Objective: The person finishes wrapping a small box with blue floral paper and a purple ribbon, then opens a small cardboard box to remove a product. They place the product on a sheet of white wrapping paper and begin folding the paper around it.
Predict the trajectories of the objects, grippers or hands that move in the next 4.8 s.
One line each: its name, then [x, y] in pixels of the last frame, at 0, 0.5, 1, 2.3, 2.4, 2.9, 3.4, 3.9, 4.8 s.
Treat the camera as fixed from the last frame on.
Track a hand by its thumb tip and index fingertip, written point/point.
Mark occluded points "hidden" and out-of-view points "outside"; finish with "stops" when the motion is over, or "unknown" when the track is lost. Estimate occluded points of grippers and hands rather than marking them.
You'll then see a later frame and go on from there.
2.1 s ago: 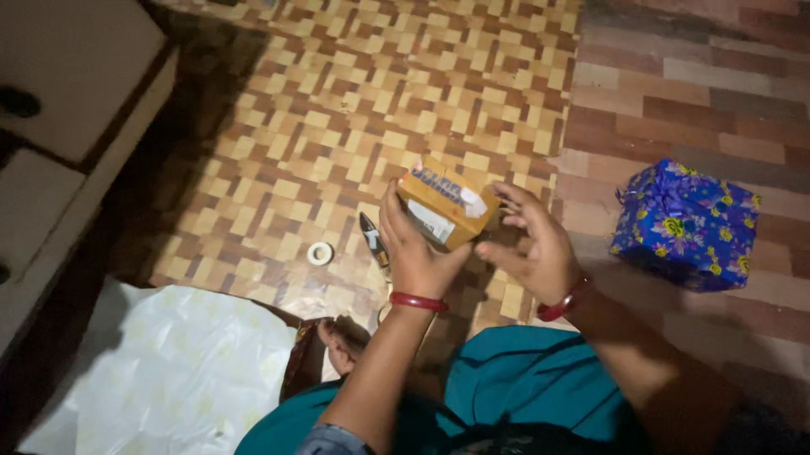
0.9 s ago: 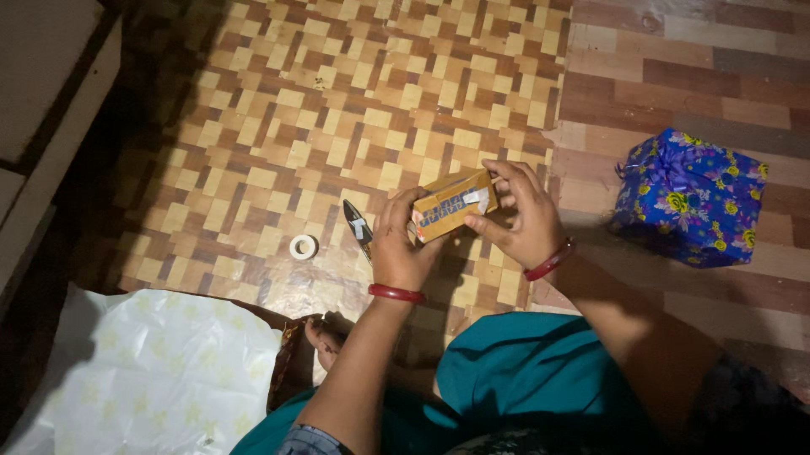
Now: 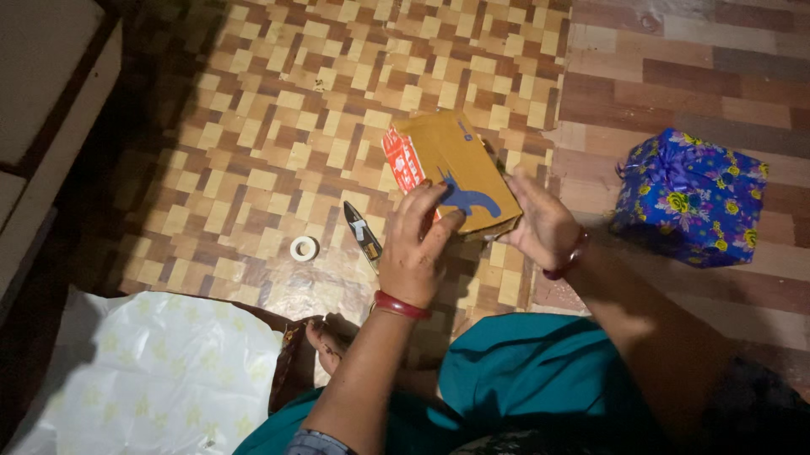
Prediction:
small brown cardboard box: [453, 174] [459, 198] [467, 225] [464, 227] [461, 228] [465, 228] [465, 228] [461, 225] [461, 221]
left hand: [442, 233]/[456, 213] [474, 260]/[411, 171] [489, 278]/[445, 184] [494, 266]/[434, 176] [493, 265]/[428, 177] [492, 268]/[444, 183] [490, 264]/[450, 190] [490, 265]/[452, 192] [483, 262]/[456, 191]
right hand: [515, 178]/[481, 177] [492, 207]/[505, 157] [462, 229]/[485, 169] [465, 223]/[458, 196] [466, 219]/[462, 193] [472, 208]/[472, 198] [472, 216]/[473, 202] [484, 211]/[467, 190] [488, 231]/[478, 228]

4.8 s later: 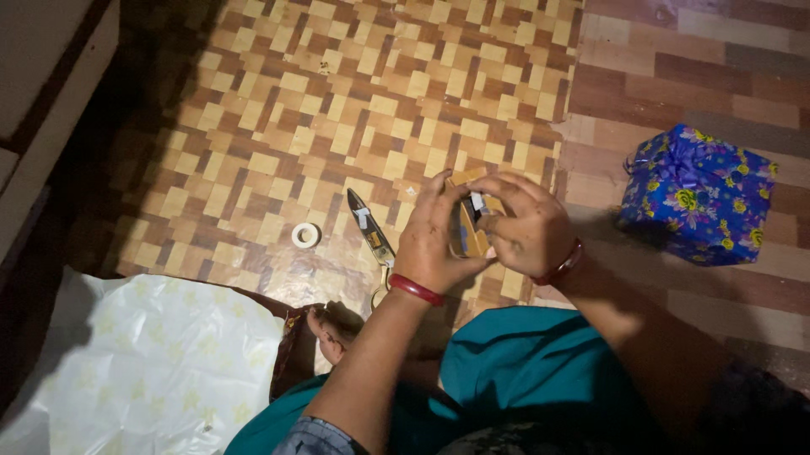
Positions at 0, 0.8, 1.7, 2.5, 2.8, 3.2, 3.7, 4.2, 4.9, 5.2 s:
small brown cardboard box: [470, 215] [456, 205] [478, 218] [483, 219] [480, 216] [458, 205] [457, 204] [460, 205] [454, 196] [459, 190]
left hand: [490, 257]/[465, 185] [478, 242]/[433, 180] [490, 261]/[463, 190] [497, 263]/[477, 200] [493, 262]/[469, 199] [482, 244]/[442, 183] [445, 229]/[439, 170] [461, 231]/[444, 170] [483, 238]/[426, 163] [475, 229]/[429, 167]
right hand: [496, 226]/[487, 223] [471, 226]/[472, 193] [494, 199]/[492, 191] [502, 188]/[499, 183] [520, 173]/[514, 171] [500, 193]/[495, 187] [498, 197]/[492, 192] [504, 207]/[501, 201] [496, 201]/[490, 194] [487, 206]/[482, 198]

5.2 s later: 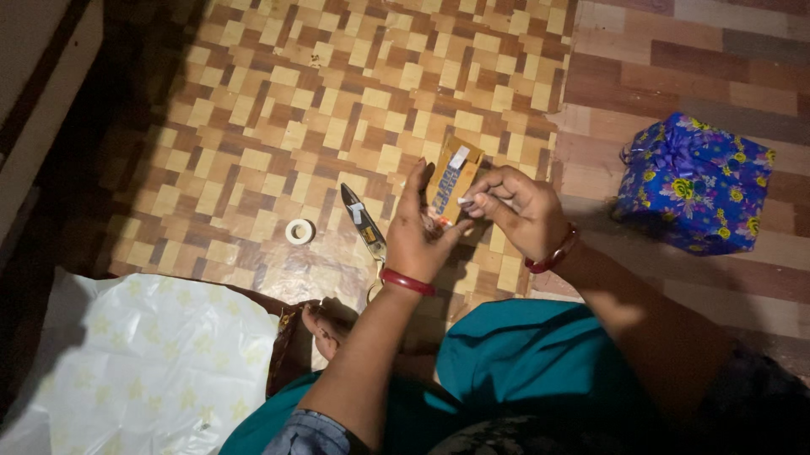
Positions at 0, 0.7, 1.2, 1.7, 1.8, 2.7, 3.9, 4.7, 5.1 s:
small brown cardboard box: [453, 183] [459, 179] [468, 198] [469, 196] [469, 196] [469, 196] [466, 191] [488, 199] [486, 203]
left hand: [470, 223]/[422, 160] [460, 212]/[421, 174] [478, 224]/[450, 180] [474, 222]/[451, 181] [472, 223]/[452, 181] [473, 224]/[455, 182] [465, 220]/[439, 176] [473, 231]/[460, 181] [477, 233]/[465, 182]
right hand: [482, 200]/[477, 191] [484, 195]/[485, 189] [485, 190]/[485, 185] [474, 210]/[475, 200] [472, 212]/[473, 202] [472, 215]/[467, 201] [467, 221]/[453, 196] [521, 159]/[507, 151] [474, 216]/[480, 186]

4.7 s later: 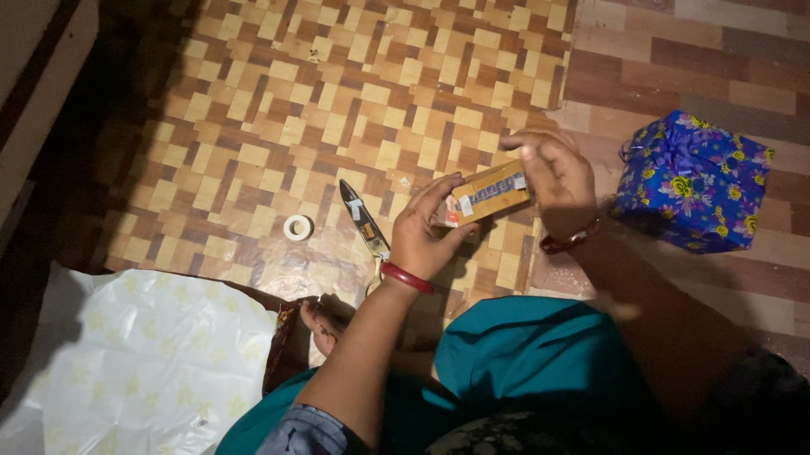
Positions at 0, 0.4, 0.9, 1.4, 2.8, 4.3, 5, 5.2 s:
small brown cardboard box: [487, 196] [485, 200] [482, 201] [469, 188] [439, 180] stops
left hand: [472, 228]/[459, 178] [476, 230]/[464, 179] [479, 232]/[466, 182] [458, 217]/[436, 170] [471, 218]/[383, 153] [465, 214]/[397, 153] stops
right hand: [520, 155]/[507, 148] [473, 213]/[479, 183] [476, 206]/[480, 186] [549, 137]/[530, 134] [484, 199]/[482, 182] [476, 207]/[458, 192] [477, 208]/[458, 181] [477, 211]/[456, 179]

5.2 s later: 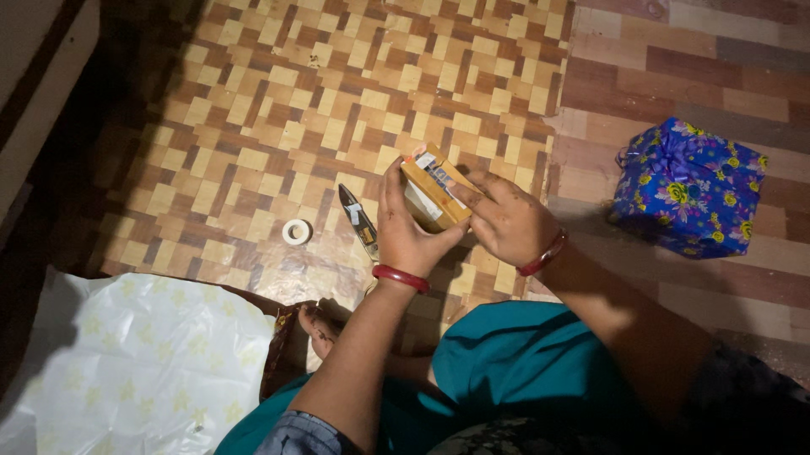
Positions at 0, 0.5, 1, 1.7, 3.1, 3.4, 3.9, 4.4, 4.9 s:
small brown cardboard box: [434, 188] [433, 188] [433, 188] [457, 194] [457, 208] stops
left hand: [464, 219]/[396, 159] [465, 219]/[394, 160] [463, 220]/[399, 159] [472, 240]/[418, 156] [450, 237]/[419, 164] stops
right hand: [474, 216]/[454, 184] [476, 217]/[456, 183] [476, 215]/[455, 183] [496, 172]/[481, 182] [483, 197]/[477, 173] [481, 195]/[474, 179] stops

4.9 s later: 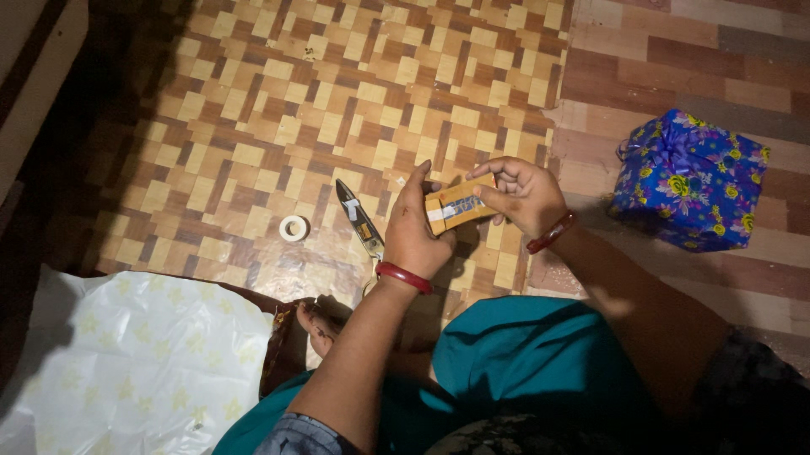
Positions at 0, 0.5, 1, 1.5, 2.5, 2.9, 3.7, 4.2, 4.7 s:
small brown cardboard box: [461, 203] [461, 205] [460, 205] [448, 194] [471, 186] [468, 185] [467, 195] [458, 163] [467, 175]
left hand: [450, 232]/[423, 161] [452, 233]/[426, 162] [452, 233]/[426, 162] [443, 218]/[417, 182] [456, 217]/[423, 171] [458, 219]/[418, 167] [469, 222]/[432, 177] [445, 201]/[396, 156] [432, 219]/[415, 174]
right hand: [480, 190]/[474, 176] [480, 192]/[473, 178] [481, 192]/[473, 177] [505, 158]/[488, 158] [482, 213]/[481, 160] [484, 216]/[483, 152] [487, 222]/[481, 165] [529, 160]/[510, 128] [503, 163]/[517, 134]

